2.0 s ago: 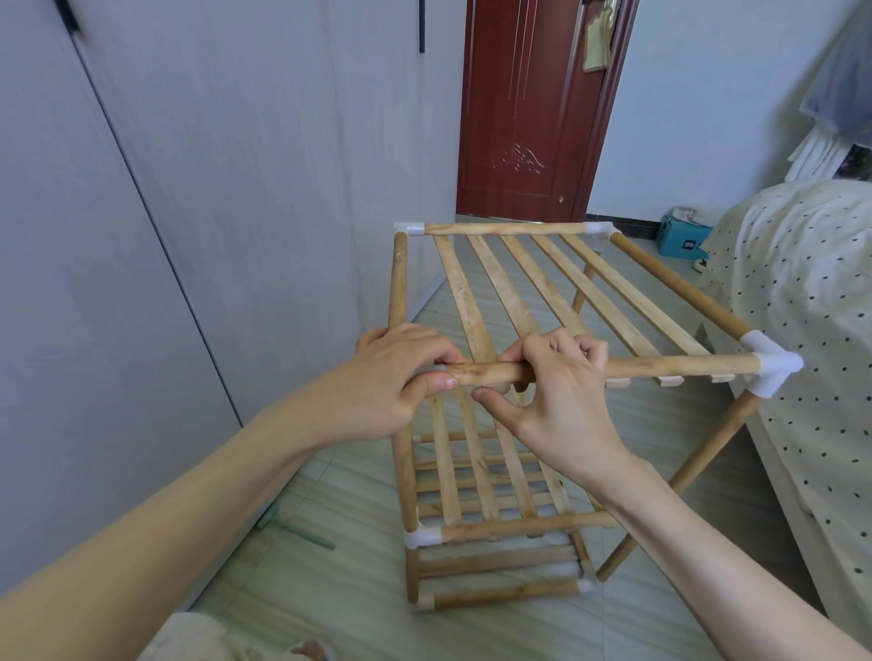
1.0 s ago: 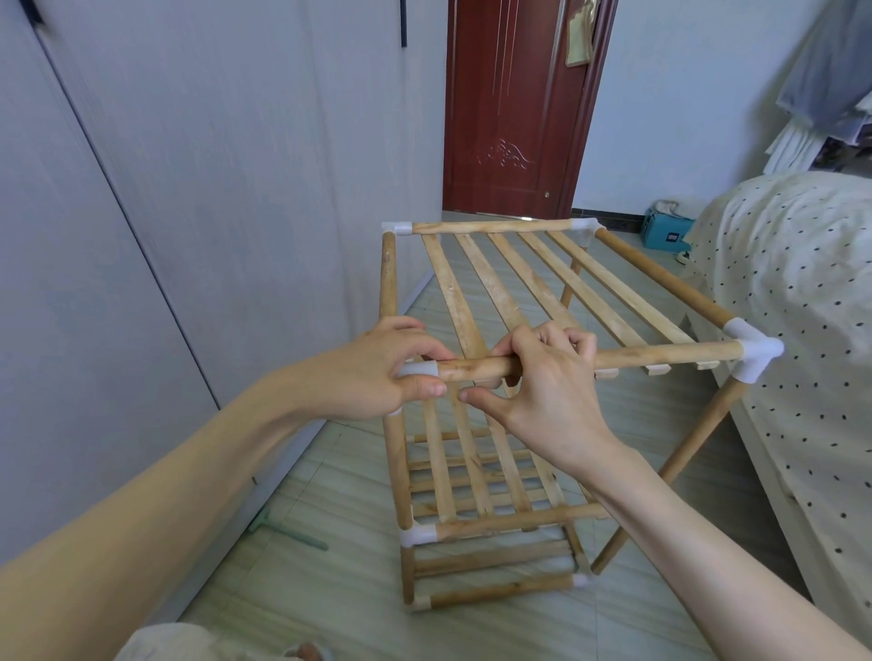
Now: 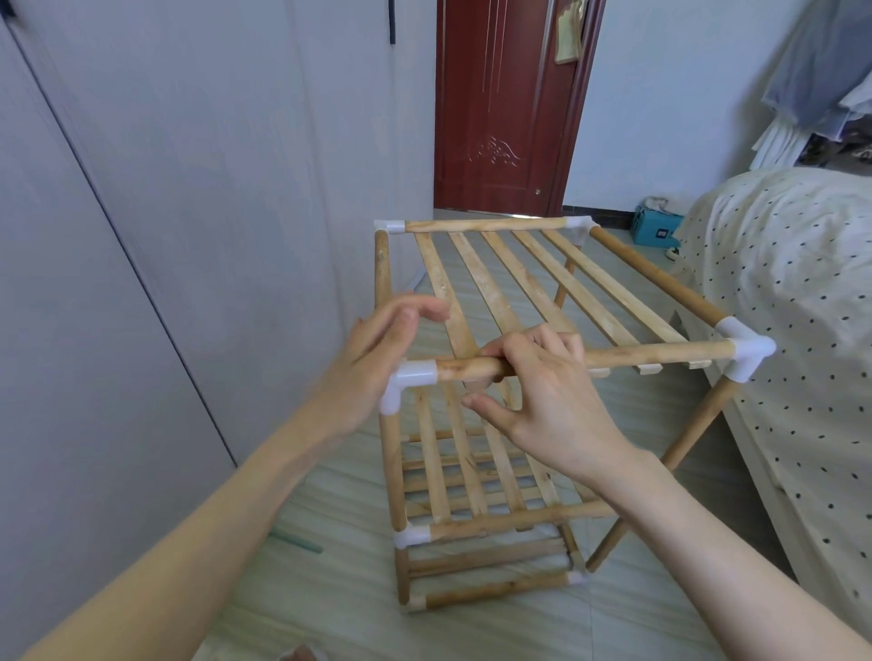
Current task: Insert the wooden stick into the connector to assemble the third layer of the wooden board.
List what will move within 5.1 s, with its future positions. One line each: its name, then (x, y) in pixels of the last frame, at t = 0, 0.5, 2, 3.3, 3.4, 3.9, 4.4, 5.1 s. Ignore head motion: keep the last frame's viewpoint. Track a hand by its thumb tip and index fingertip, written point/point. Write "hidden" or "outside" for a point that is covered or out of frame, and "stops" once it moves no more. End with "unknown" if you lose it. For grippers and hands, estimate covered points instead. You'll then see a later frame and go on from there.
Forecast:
three-tier slatted wooden shelf with white connectors: (508, 401) (507, 394) (489, 391) (476, 394) (476, 394) (483, 395) (479, 395) (504, 387)
left hand: (417, 308)/(456, 314) (499, 336)/(521, 339) (590, 319)/(587, 338) (544, 305)/(557, 314) (549, 298)/(554, 309) (552, 298)/(558, 316) (546, 289)/(544, 324) (564, 353)/(595, 300)
right hand: (460, 398)/(481, 367) (558, 303)/(559, 348) (668, 334)/(599, 350) (638, 313)/(583, 335) (622, 303)/(580, 326) (667, 328)/(601, 336) (675, 322)/(604, 336) (627, 361)/(695, 343)

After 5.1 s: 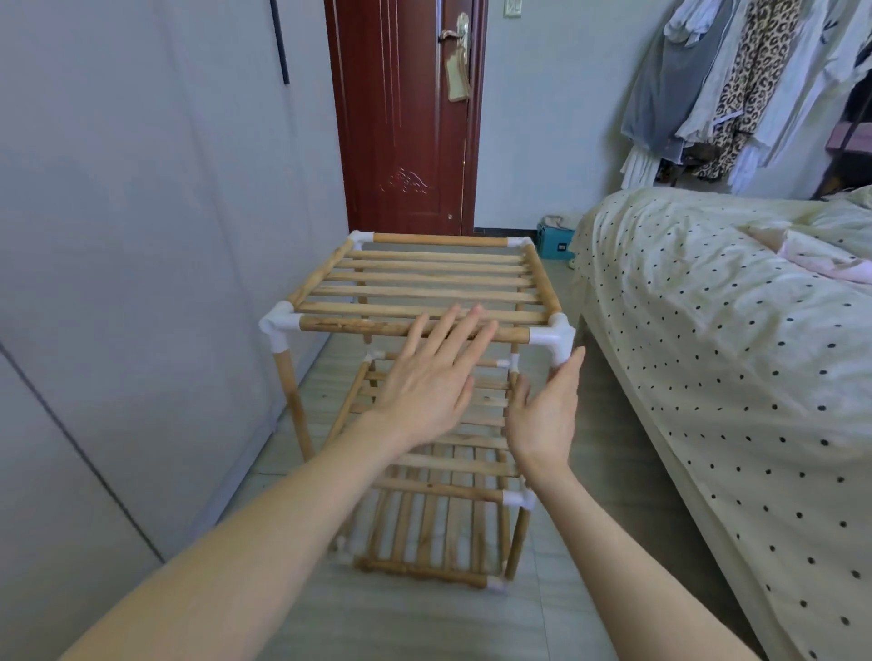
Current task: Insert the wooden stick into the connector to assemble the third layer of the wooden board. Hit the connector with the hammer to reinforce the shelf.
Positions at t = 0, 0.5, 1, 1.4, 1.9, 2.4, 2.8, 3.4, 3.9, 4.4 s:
small teal hammer: hidden (202, 617) (202, 617) (236, 610) (292, 423) (566, 300) (725, 187) (812, 185) (598, 334) (783, 245)
left hand: (473, 369)/(492, 316) (196, 623)/(216, 586) (223, 645)/(247, 597) (221, 646)/(228, 625) (248, 485)/(276, 475) (414, 363)/(422, 298) (400, 379)/(423, 303) (403, 384)/(426, 305) stops
right hand: (528, 368)/(580, 344) (304, 569)/(316, 526) (323, 637)/(313, 603) (307, 642)/(318, 655) (293, 414)/(266, 448) (583, 331)/(574, 361) (703, 267)/(688, 279) (741, 268)/(710, 292) (642, 354)/(640, 372) (696, 293)/(668, 323)

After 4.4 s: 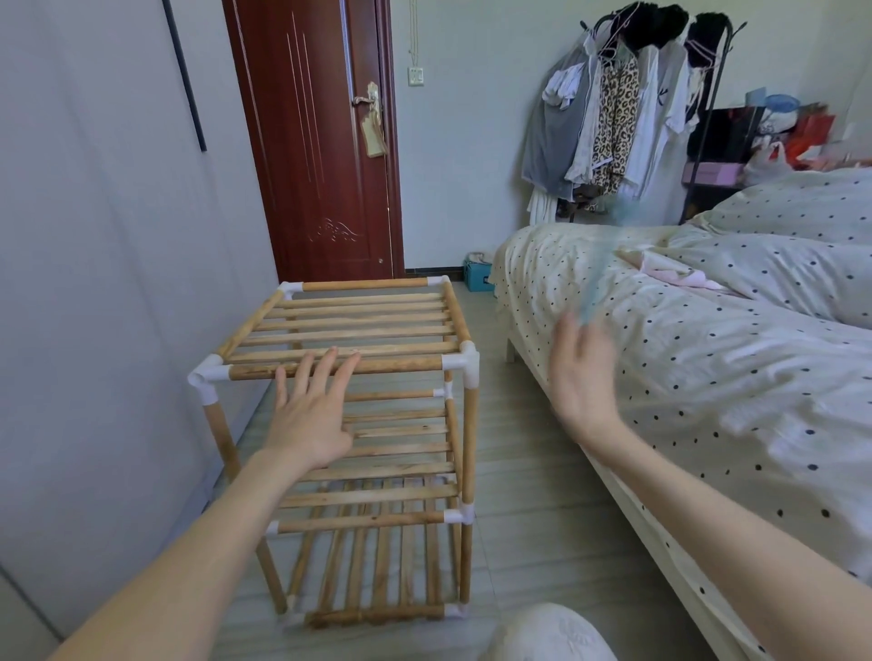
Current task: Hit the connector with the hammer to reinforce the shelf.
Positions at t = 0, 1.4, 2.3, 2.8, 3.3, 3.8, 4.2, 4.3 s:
three-tier slatted wooden shelf with white connectors: (365, 433) (380, 443) stops
small teal hammer: (601, 266) (468, 300) (469, 380) (579, 221) (481, 360) (505, 330) (462, 391) (468, 334)
left hand: (340, 420)/(353, 343) (333, 417)/(340, 364) (346, 418)/(377, 345) (348, 415)/(376, 345) (346, 417)/(377, 347) (350, 418)/(377, 347) (350, 414)/(378, 347) (340, 410)/(366, 346)
right hand: (555, 307)/(541, 332) (474, 321)/(467, 322) (497, 383)/(515, 397) (563, 284)/(556, 316) (508, 366)/(523, 390) (520, 366)/(524, 380) (492, 409)/(506, 415) (483, 364)/(496, 381)

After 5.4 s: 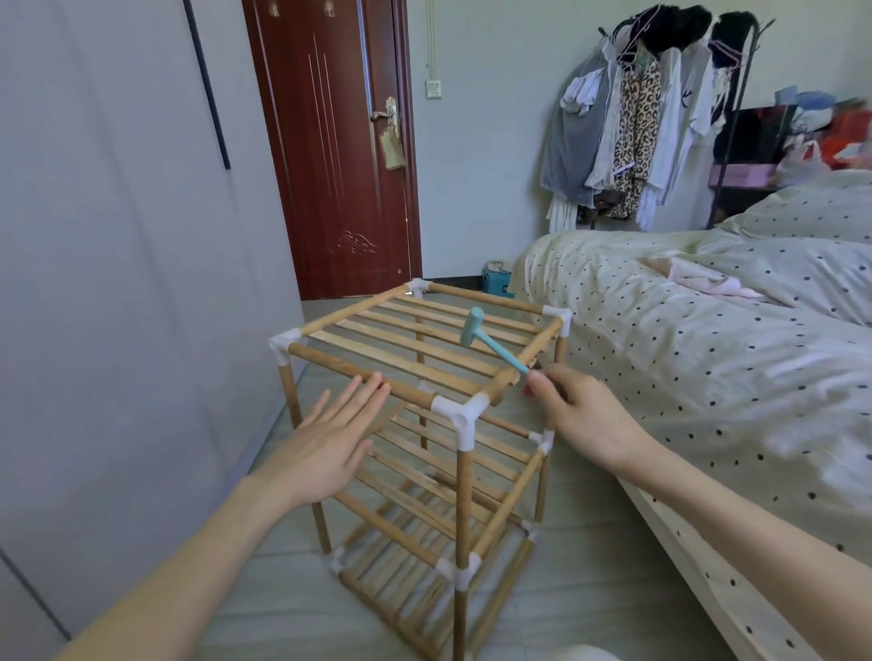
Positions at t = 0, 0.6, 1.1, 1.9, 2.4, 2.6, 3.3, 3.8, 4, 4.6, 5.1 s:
three-tier slatted wooden shelf with white connectors: (429, 457) (435, 458) (436, 458) (436, 459) (434, 461) (435, 459) (450, 445) (449, 437) (443, 438) (401, 442) (398, 436)
small teal hammer: (501, 350) (555, 309) (642, 253) (539, 318) (535, 411) (513, 346) (535, 348) (465, 322) (464, 329) (507, 332) (589, 230)
left hand: (373, 432)/(381, 377) (370, 428)/(408, 368) (371, 431)/(407, 369) (371, 438)/(404, 373) (372, 437)/(405, 373) (353, 424)/(390, 364) (372, 409)/(402, 356) (387, 384)/(402, 339) (389, 384)/(410, 359) (395, 391)/(406, 337) (389, 400)/(409, 339)
right hand: (527, 370)/(519, 392) (570, 357)/(574, 374) (599, 327)/(597, 351) (572, 350)/(564, 381) (562, 437)/(578, 452) (535, 378)/(538, 399) (561, 361)/(563, 367) (484, 343)/(482, 367) (484, 348)/(471, 361) (529, 343)/(540, 377) (580, 289)/(575, 315)

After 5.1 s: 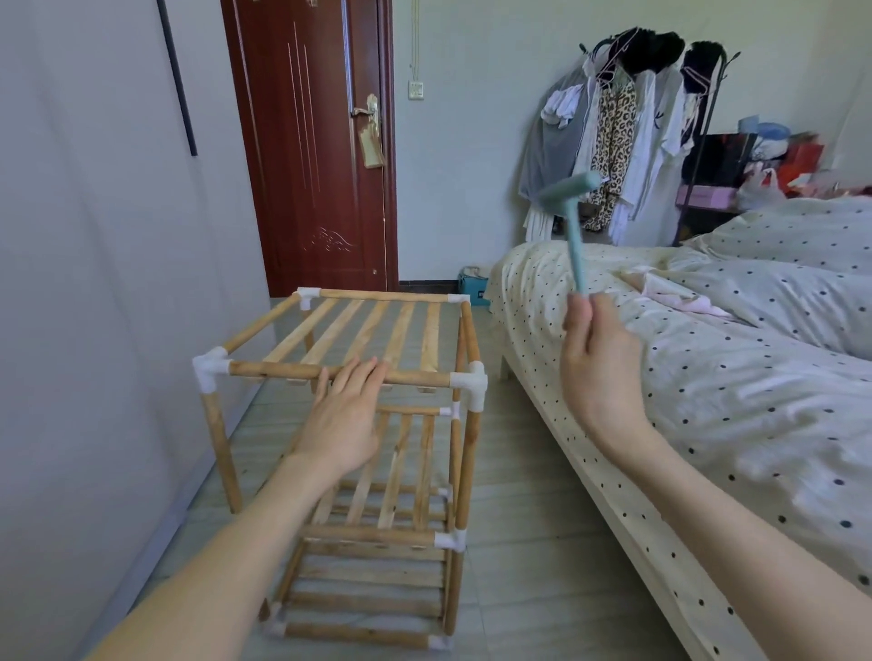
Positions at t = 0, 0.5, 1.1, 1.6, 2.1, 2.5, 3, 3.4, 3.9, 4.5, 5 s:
small teal hammer: (575, 243) (530, 313) (551, 333) (605, 265) (514, 343) (621, 239) (491, 471) (519, 548) (596, 567) (530, 550) (585, 557)
left hand: (359, 411)/(383, 346) (362, 415)/(381, 348) (364, 414)/(381, 347) (365, 416)/(383, 348) (365, 418)/(381, 348) (366, 420)/(382, 350) (366, 428)/(380, 352) (373, 547)/(378, 489) (361, 569)/(382, 504) (372, 568)/(387, 503) (375, 570)/(389, 504)
right hand: (564, 304)/(558, 330) (555, 332)/(554, 369) (561, 363)/(570, 402) (582, 321)/(567, 368) (542, 353)/(541, 400) (615, 306)/(594, 352) (515, 471)/(533, 510) (535, 574)/(532, 586) (551, 581)/(538, 587) (523, 579)/(515, 594) (550, 564)/(533, 579)

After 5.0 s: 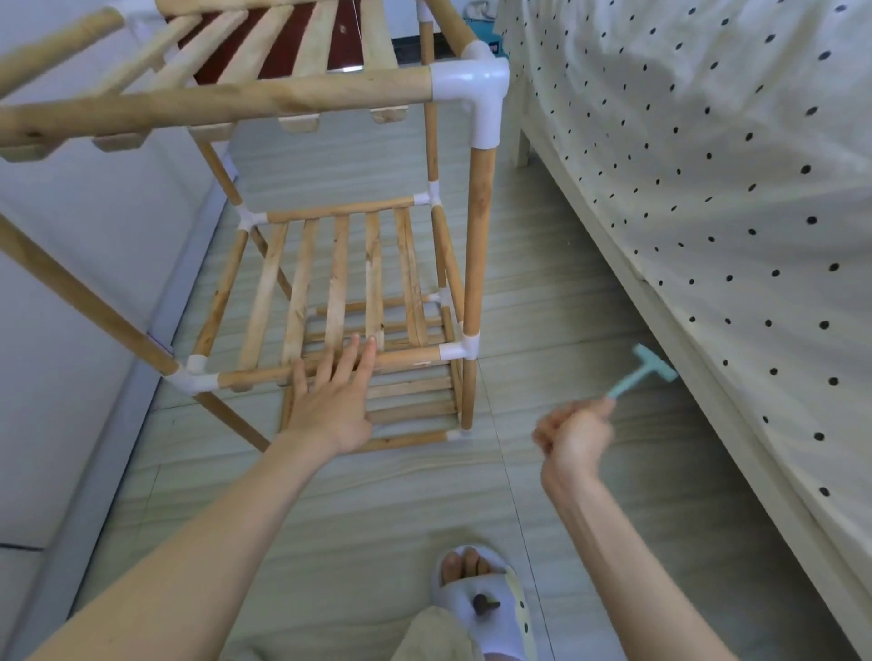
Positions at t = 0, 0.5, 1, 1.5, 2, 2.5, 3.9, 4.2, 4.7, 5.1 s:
three-tier slatted wooden shelf with white connectors: (330, 259) (328, 260) (317, 264) (316, 257) (259, 280) (252, 278) (287, 292) stops
small teal hammer: (632, 379) (591, 362) (415, 329) (368, 334) (485, 337) (455, 323) (627, 349) (528, 337) (570, 340) (510, 337)
left hand: (360, 405)/(367, 331) (356, 404)/(369, 330) (194, 428)/(214, 416) (173, 379)/(178, 353) (305, 392)/(315, 352) (354, 385)/(363, 353) (348, 387)/(351, 344) stops
right hand: (580, 388)/(557, 407) (561, 384)/(543, 407) (408, 388)/(391, 402) (398, 356)/(406, 322) (483, 372)/(458, 393) (457, 357)/(432, 368) (562, 363)/(549, 368) (527, 370)/(516, 376) (539, 375)/(529, 384) (527, 368)/(512, 376)

